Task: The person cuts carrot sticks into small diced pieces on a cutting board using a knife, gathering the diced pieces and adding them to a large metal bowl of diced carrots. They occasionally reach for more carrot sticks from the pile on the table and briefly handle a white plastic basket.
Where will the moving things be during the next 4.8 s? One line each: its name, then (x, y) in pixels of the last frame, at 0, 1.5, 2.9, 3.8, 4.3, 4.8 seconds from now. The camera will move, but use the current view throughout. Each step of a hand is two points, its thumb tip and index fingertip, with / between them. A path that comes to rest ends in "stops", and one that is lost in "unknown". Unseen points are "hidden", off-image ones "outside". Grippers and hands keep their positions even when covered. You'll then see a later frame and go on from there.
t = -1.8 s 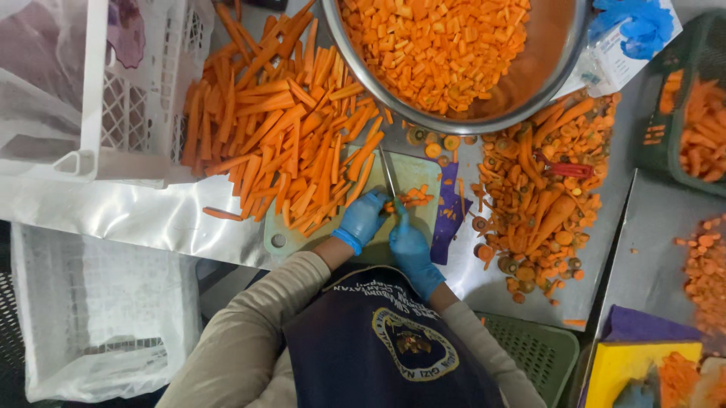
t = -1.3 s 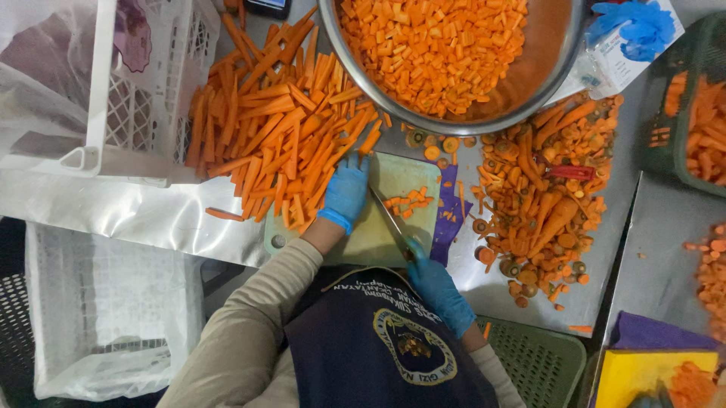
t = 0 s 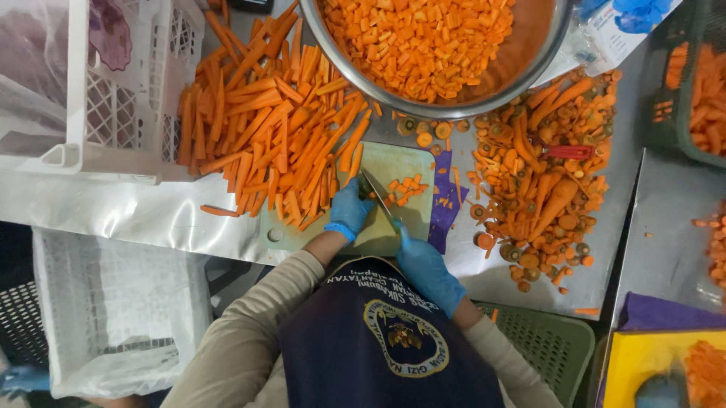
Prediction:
kitchen knife with green handle: (385, 207) (386, 204) (380, 205) (409, 184) (420, 190) (423, 187)
thin carrot stick: (368, 195) (372, 226) (371, 228) hidden hidden hidden
left hand: (374, 197)/(365, 182) (353, 244)/(360, 229) (370, 237)/(366, 230) (355, 200)/(361, 175) (323, 173)/(337, 150) (312, 151)/(330, 127)
right hand: (402, 245)/(397, 221) (399, 236)/(399, 209) (387, 247)/(387, 217) (395, 219)/(407, 211) (402, 216)/(414, 203) (403, 216)/(418, 201)

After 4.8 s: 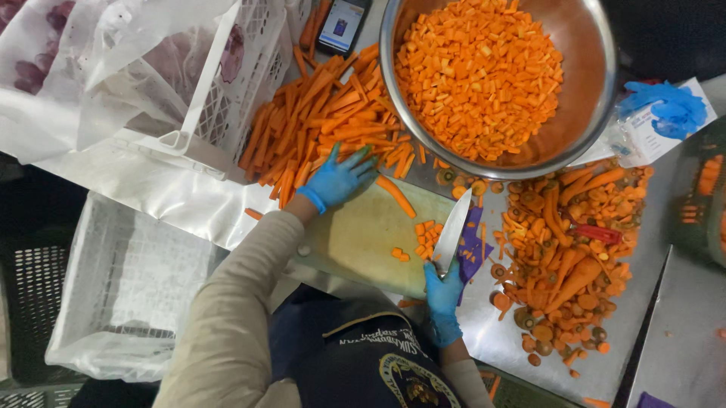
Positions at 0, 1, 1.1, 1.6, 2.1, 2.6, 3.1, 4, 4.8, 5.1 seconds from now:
kitchen knife with green handle: (450, 238) (508, 258) (497, 260) (437, 254) (462, 256) (464, 258) (460, 264) (447, 250) (444, 248) (442, 245)
pale green cutting board: (374, 235) (411, 244) stops
curved carrot stick: (398, 196) (398, 196) (398, 196) (398, 196) (398, 196) (398, 196) (430, 193) hidden hidden hidden
bunch of short carrot sticks: hidden (423, 169) (423, 169) (423, 169) (426, 207) (428, 244) (418, 244) (422, 240) (414, 237) (414, 234)
left hand: (357, 184)/(378, 166) (367, 252)/(351, 217) (380, 247)/(392, 217) (391, 182)/(404, 170) (440, 153)/(435, 149) (430, 256)/(445, 225) (395, 206)/(412, 182) (413, 259)/(428, 219) (390, 258)/(401, 250) (397, 256)/(407, 248)
right hand: (426, 261)/(442, 250) (489, 277)/(492, 275) (482, 281)/(489, 277) (448, 284)/(452, 273) (458, 287)/(456, 284) (457, 289)/(455, 285) (454, 298)/(450, 295) (441, 284)/(446, 279) (438, 280)/(443, 281) (438, 276)/(443, 268)

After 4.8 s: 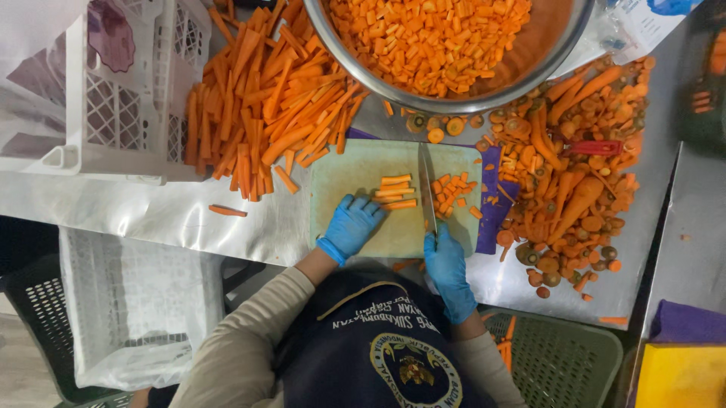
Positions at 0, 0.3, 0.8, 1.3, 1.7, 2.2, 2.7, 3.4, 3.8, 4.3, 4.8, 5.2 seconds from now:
kitchen knife with green handle: (429, 197) (426, 194) (416, 181) (416, 181) (410, 181) (400, 184) (397, 181) (392, 176) (384, 192) (394, 193) (394, 187) (404, 191)
bunch of short carrot sticks: (395, 193) (393, 190) (393, 185) (396, 189) (394, 190) (391, 192) (390, 191) (389, 191) (375, 208) (385, 200) hidden hidden
left hand: (373, 220)/(384, 209) (379, 217)/(388, 206) (378, 198)/(384, 168) (389, 208)/(394, 178) (388, 208)/(389, 186) (389, 206)/(389, 185) (386, 205)/(386, 186) (387, 206)/(385, 189) (365, 212)/(364, 202) (381, 209)/(381, 200) (378, 218)/(376, 203) (353, 228)/(353, 213)
right hand: (428, 232)/(434, 231) (427, 228)/(431, 218) (416, 218)/(428, 204) (415, 219)/(426, 205) (414, 221)/(424, 205) (408, 229)/(419, 199) (405, 233)/(412, 195) (394, 211)/(404, 184) (389, 233)/(397, 207) (402, 236)/(409, 209) (398, 226)/(406, 200) (406, 234)/(415, 206)

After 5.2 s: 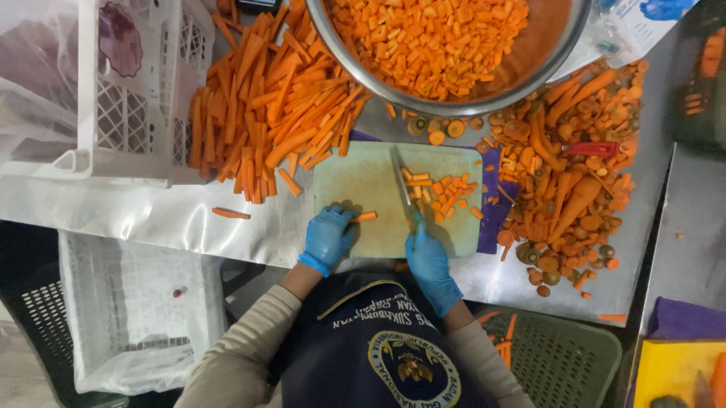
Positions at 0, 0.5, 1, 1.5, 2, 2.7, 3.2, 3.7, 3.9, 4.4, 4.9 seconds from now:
kitchen knife with green handle: (406, 193) (401, 199) (394, 198) (394, 196) (420, 190) (398, 192) (411, 194) (398, 195) (401, 193) (391, 196) (391, 198)
thin carrot stick: (362, 218) (389, 219) (393, 216) hidden hidden hidden hidden hidden hidden hidden hidden
bunch of carrot sticks: hidden hidden hidden hidden (321, 112) (380, 212) (377, 214) (379, 212) (378, 212) (373, 217) (377, 218)
left hand: (357, 229)/(356, 215) (377, 230)/(377, 217) (386, 222)/(385, 211) (346, 146)/(319, 104) (328, 128)/(329, 100) (379, 238)/(369, 190) (364, 235)/(368, 200) (375, 237)/(368, 195) (371, 233)/(369, 196) (363, 239)/(361, 201) (373, 235)/(377, 198)
right hand: (409, 234)/(417, 207) (412, 248)/(412, 216) (404, 241)/(407, 215) (402, 241)/(412, 213) (422, 227)/(432, 204) (408, 233)/(411, 207) (411, 237)/(423, 209) (399, 241)/(409, 213) (403, 241)/(410, 212) (396, 243)/(400, 214) (394, 244)/(399, 214)

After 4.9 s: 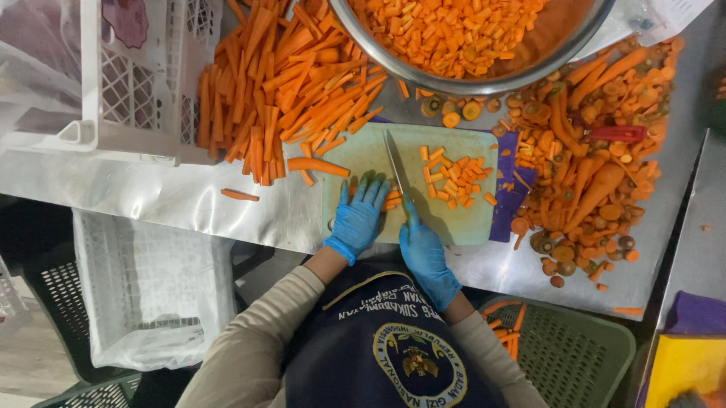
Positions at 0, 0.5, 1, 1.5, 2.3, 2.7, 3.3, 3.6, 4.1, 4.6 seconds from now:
kitchen knife with green handle: (400, 179) (399, 179) (387, 184) (380, 183) (372, 189) (401, 172) (368, 191) (370, 193) (367, 177) (332, 147)
bunch of carrot sticks: (386, 199) (384, 200) (379, 200) (373, 199) (369, 201) (363, 201) (359, 202) (360, 202) (345, 203) (344, 202)
left hand: (381, 217)/(387, 179) (372, 222)/(374, 182) (377, 217)/(373, 195) (373, 215)/(369, 198) (367, 219)/(360, 197) (363, 218)/(360, 199) (360, 219)/(360, 199) (363, 217)/(358, 201) (347, 220)/(339, 202) (345, 220)/(339, 202)
right hand: (403, 226)/(409, 196) (403, 227)/(407, 195) (399, 235)/(404, 202) (388, 230)/(390, 199) (380, 232)/(384, 203) (395, 218)/(407, 191) (383, 239)/(389, 209) (384, 241)/(389, 211) (366, 224)/(379, 188) (350, 201)/(353, 161)

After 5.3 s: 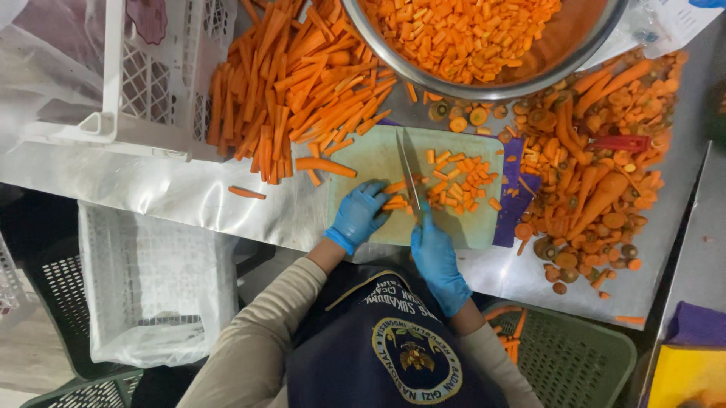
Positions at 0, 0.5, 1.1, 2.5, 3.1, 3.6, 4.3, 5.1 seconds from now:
kitchen knife with green handle: (411, 179) (419, 191) (407, 191) (408, 184) (408, 188) (406, 178) (430, 179) (434, 176)
curved carrot stick: (326, 165) (326, 165) (326, 165) (326, 165) (326, 165) (326, 165) (355, 172) hidden
left hand: (387, 213)/(390, 194) (396, 213)/(396, 190) (367, 188)/(363, 176) (396, 218)/(397, 202) (394, 208)/(392, 202) (398, 214)/(402, 199) (351, 168)/(356, 159) (384, 169)/(395, 144)
right hand: (416, 228)/(427, 200) (422, 237)/(433, 208) (411, 237)/(423, 208) (407, 229)/(418, 203) (415, 236)/(425, 206) (410, 226)/(418, 200) (433, 219)/(442, 194) (435, 220)/(443, 190)

